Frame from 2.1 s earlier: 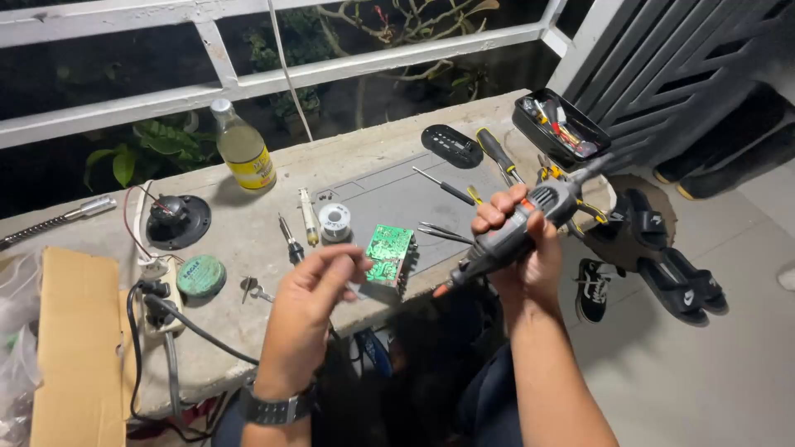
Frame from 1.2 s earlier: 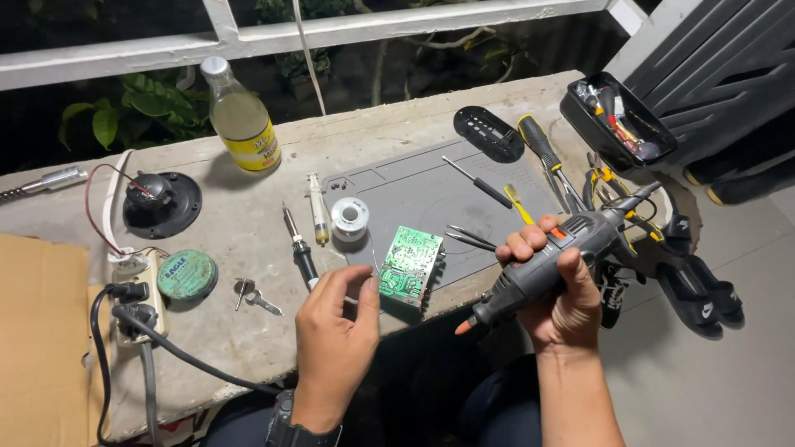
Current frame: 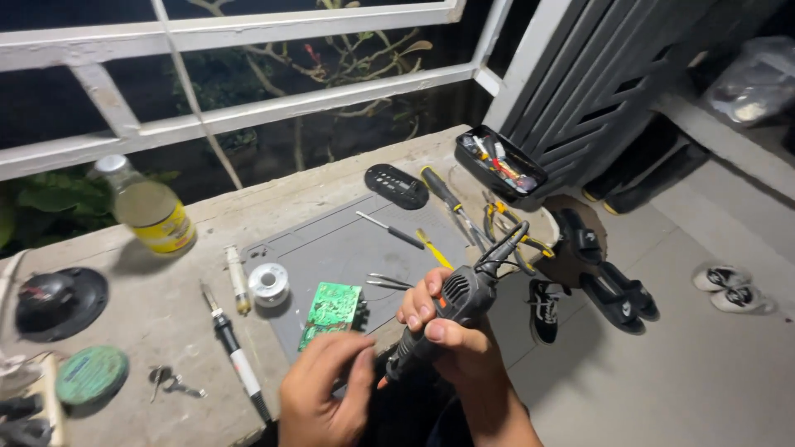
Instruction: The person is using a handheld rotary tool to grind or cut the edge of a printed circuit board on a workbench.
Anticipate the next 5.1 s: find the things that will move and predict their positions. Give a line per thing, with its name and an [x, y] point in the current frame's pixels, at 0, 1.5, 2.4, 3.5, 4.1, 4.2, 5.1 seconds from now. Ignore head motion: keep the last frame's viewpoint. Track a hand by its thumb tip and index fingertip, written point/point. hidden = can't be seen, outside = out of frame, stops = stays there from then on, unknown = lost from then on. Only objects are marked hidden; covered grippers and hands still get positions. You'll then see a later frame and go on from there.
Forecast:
gray rotary tool: [445, 315] [433, 326] [428, 319] [463, 280] [448, 285] stops
left hand: [367, 352]/[373, 343] [413, 321]/[415, 323] [404, 312]/[408, 315] [338, 354]/[306, 308] [332, 358]/[314, 304] [333, 359]/[315, 304] [341, 356]/[319, 306]
right hand: [432, 330]/[436, 296] [449, 341]/[419, 303] [422, 342]/[421, 282] [438, 303]/[477, 245] [416, 309]/[451, 257] stops

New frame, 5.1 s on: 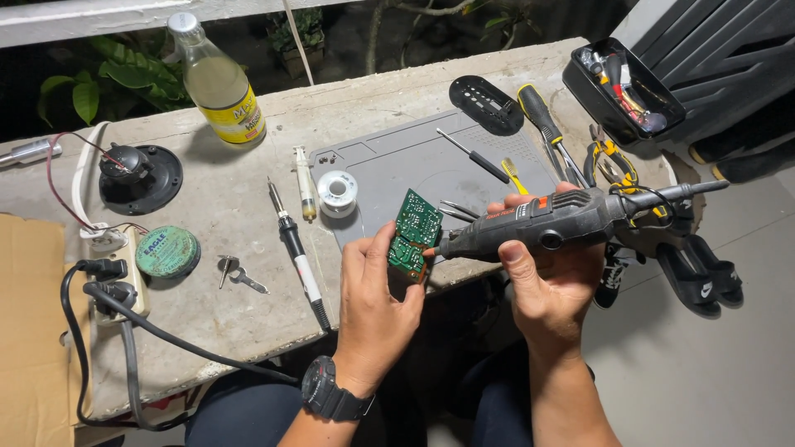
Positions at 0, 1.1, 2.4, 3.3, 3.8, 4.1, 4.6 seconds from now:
right hand: [507, 242]/[559, 191] [507, 254]/[561, 197] [504, 248]/[555, 197] [501, 249]/[554, 197] [500, 250]/[552, 197] stops

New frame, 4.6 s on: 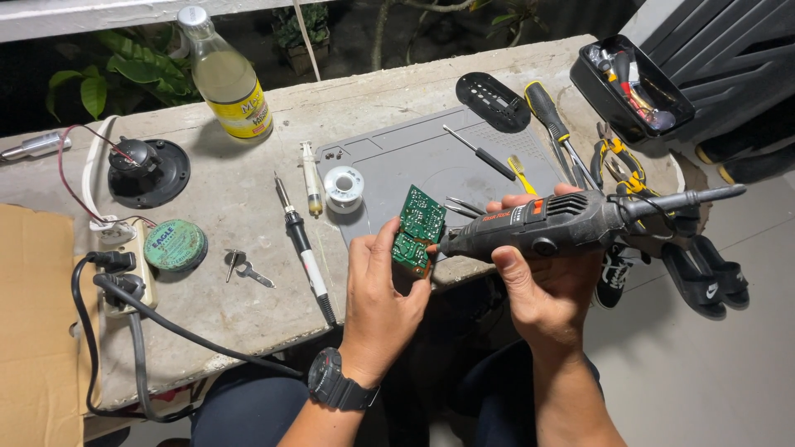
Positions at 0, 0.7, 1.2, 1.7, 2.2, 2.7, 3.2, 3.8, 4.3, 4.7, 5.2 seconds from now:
gray rotary tool: [548, 226] [549, 226] [590, 218] [553, 232] [547, 232] [542, 234] [539, 236] [534, 240] [532, 240] [532, 240] [566, 235]
right hand: [502, 251]/[556, 196] [503, 250]/[559, 193] [535, 233]/[588, 191] [488, 249]/[549, 206] [483, 252]/[542, 207] [479, 255]/[537, 209] [474, 258]/[532, 212] [470, 260]/[528, 216] [469, 261]/[527, 216] [469, 261]/[526, 215] [500, 250]/[561, 205]

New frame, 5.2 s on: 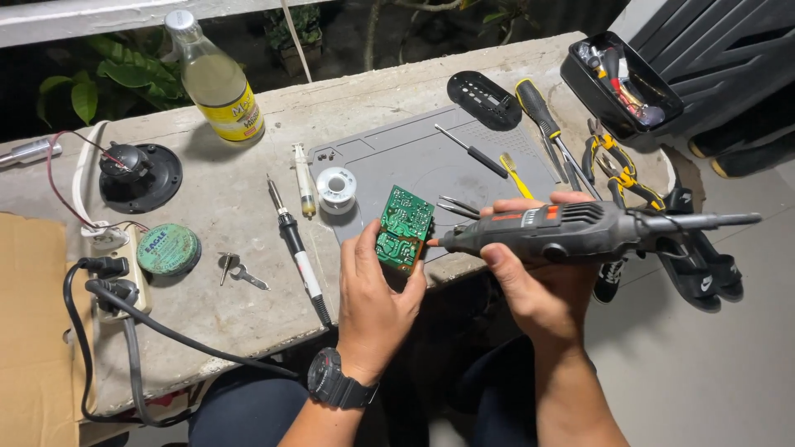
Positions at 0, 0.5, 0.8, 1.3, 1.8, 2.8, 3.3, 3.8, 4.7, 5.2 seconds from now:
gray rotary tool: [555, 232] [534, 234] [531, 234] [528, 235] [523, 234] [517, 240] [586, 228] [550, 225] [541, 226] [541, 226]
right hand: [491, 249]/[550, 203] [474, 253]/[531, 207] [470, 253]/[528, 208] [466, 254]/[524, 208] [461, 254]/[519, 207] [456, 258]/[513, 212] [518, 233]/[580, 196] [489, 241]/[545, 199] [483, 241]/[536, 200] [483, 242]/[534, 201]

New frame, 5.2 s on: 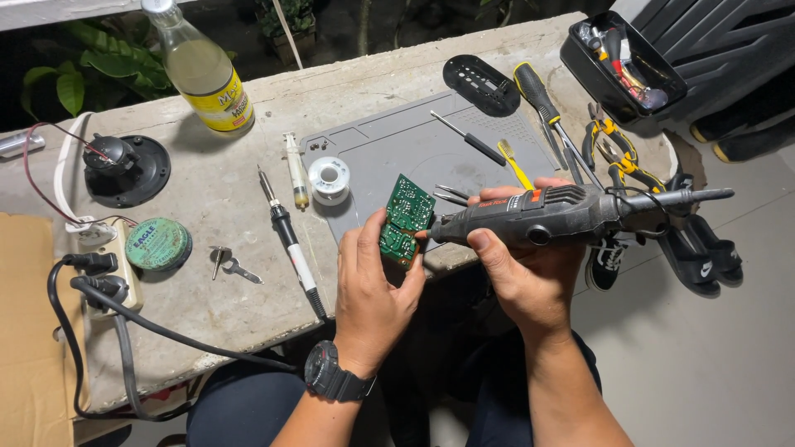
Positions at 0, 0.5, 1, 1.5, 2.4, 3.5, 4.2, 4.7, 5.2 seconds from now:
gray rotary tool: [538, 215] [537, 215] [533, 216] [557, 216] [535, 217] [526, 218] [525, 218] stops
right hand: [478, 232]/[531, 189] [476, 232]/[531, 188] [471, 233]/[528, 188] [493, 229]/[552, 187] [472, 235]/[530, 191] [464, 237]/[522, 193] [460, 239]/[520, 189] [456, 240]/[518, 192] [454, 242]/[515, 191]

